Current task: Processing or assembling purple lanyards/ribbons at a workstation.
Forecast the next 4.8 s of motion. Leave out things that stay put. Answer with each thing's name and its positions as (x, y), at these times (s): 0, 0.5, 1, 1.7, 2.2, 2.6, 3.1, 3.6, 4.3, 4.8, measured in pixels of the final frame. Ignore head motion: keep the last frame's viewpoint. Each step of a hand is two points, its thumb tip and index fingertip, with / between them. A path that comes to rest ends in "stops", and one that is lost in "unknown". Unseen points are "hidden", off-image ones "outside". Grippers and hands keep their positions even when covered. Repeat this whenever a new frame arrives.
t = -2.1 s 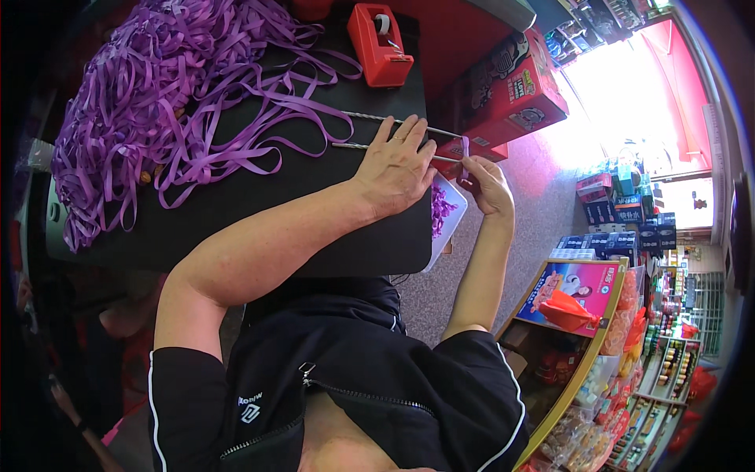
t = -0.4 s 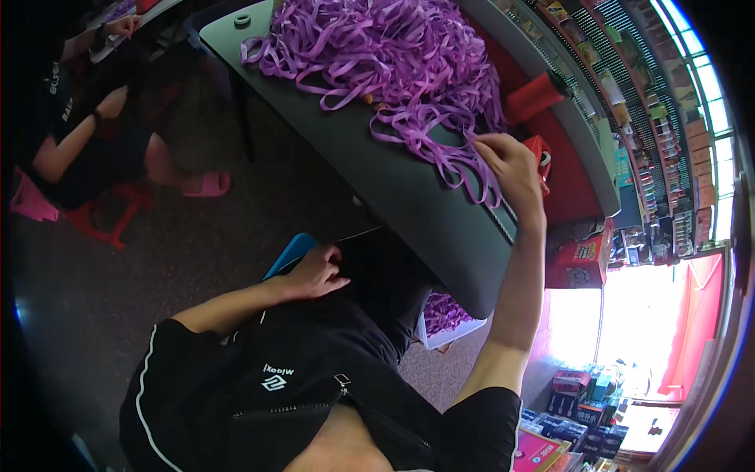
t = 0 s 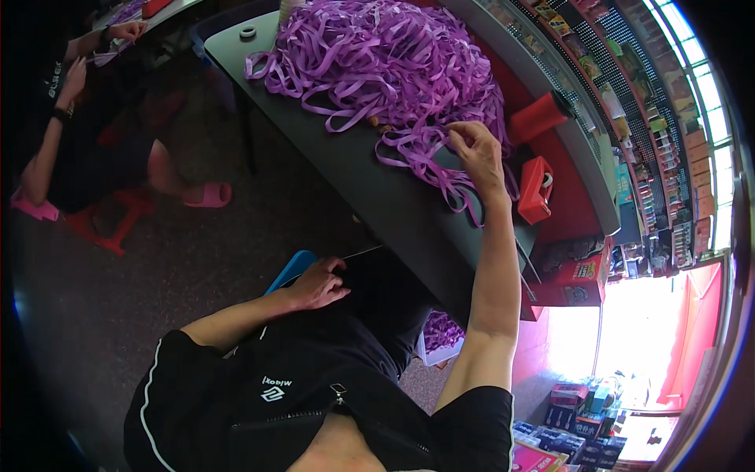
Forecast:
purple ribbon loop: hidden hidden (490, 125) (453, 142) (536, 154) (561, 279) (462, 339) (435, 358) (476, 356) (485, 362)
left hand: (347, 295)/(334, 292) (346, 293)/(333, 290) (345, 292)/(332, 289) (345, 292)/(332, 290) (343, 294)/(332, 291) (462, 286)/(473, 266) (462, 335)/(467, 331) (449, 352)/(447, 347) (428, 324)/(426, 336) (418, 319)/(419, 327)
right hand: (452, 135)/(452, 129) (478, 143)/(482, 143) (500, 127)/(501, 126) (453, 141)/(454, 139) (596, 136)/(587, 126) (654, 277)/(636, 272) (512, 335)/(505, 319) (456, 351)/(454, 338) (525, 384)/(520, 383) (543, 396)/(538, 396)

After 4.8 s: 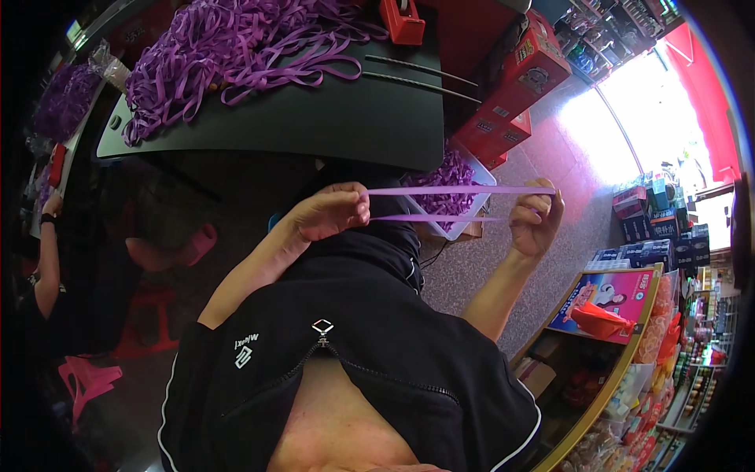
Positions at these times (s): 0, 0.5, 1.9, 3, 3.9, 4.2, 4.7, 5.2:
purple ribbon loop: (454, 190) (495, 198) (474, 87) (453, 95) (437, 121) (432, 118) (432, 122) (440, 143)
left hand: (353, 192)/(362, 199) (361, 207)/(378, 203) (460, 71)/(461, 67) (457, 77)/(455, 74) (456, 78)/(453, 73) (454, 77)/(449, 73) (457, 78)/(452, 73) (460, 81)/(452, 76)
right hand: (560, 193)/(555, 196) (541, 146)/(533, 139) (478, 92)/(480, 90) (459, 91)/(454, 85) (423, 153)/(425, 152) (414, 161)/(413, 160) (413, 175)/(414, 170) (420, 220)/(421, 214)

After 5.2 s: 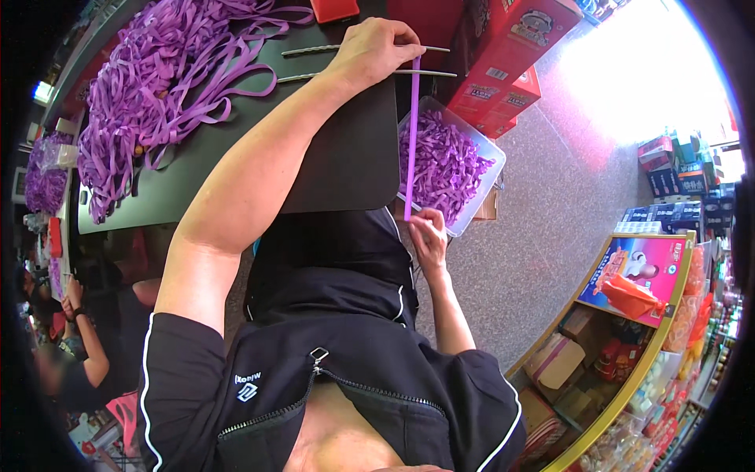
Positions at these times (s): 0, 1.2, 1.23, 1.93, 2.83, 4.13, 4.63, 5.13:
purple ribbon loop: (413, 136) (425, 163) (427, 163) (461, 145) (419, 27) (424, 107) (439, 83) (430, 105)
left hand: (419, 48)/(410, 44) (418, 43)/(416, 44) (418, 43)/(416, 44) (425, 63)/(416, 48) (406, 51)/(409, 48) stops
right hand: (409, 227)/(408, 220) (415, 296)/(424, 277) (419, 294)/(427, 276) (481, 276)/(477, 234) outside (441, 181)/(427, 174) (465, 121)/(470, 113) (438, 183)/(441, 172)

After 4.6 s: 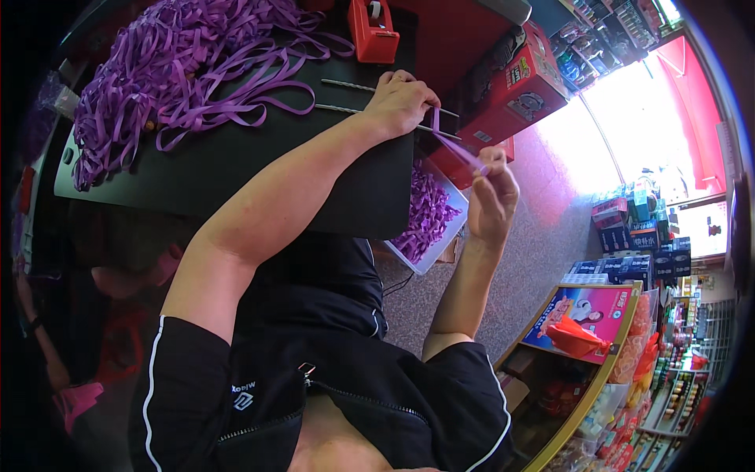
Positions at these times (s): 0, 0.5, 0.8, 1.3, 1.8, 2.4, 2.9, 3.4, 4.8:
purple ribbon loop: (451, 144) (436, 159) (431, 158) (435, 160) (450, 133) (448, 131) (427, 158) (434, 162) (442, 95)
right hand: (475, 183)/(477, 176) (433, 226)/(436, 217) (424, 220)/(431, 212) (433, 221)/(439, 216) (475, 140)/(479, 130) (503, 134)/(488, 127) (425, 221)/(424, 217) (430, 226)/(433, 218) (456, 56)/(444, 58)

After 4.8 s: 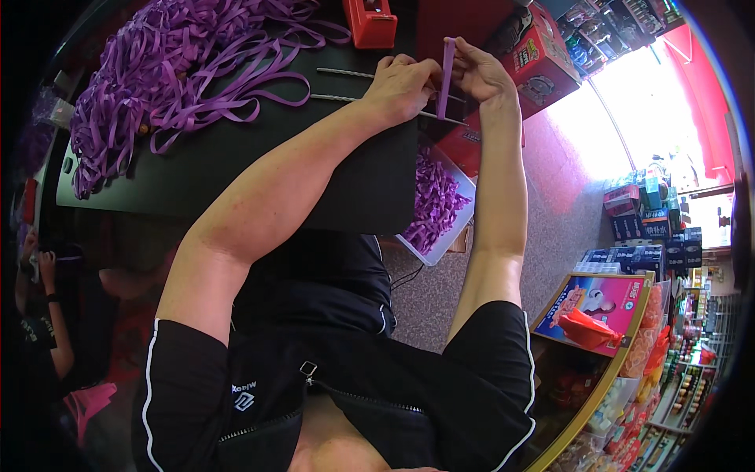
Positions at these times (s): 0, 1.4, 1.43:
purple ribbon loop: (446, 80) (435, 115) (435, 113)
right hand: (458, 39)/(445, 42) (436, 141)/(430, 136) (438, 141)/(430, 137)

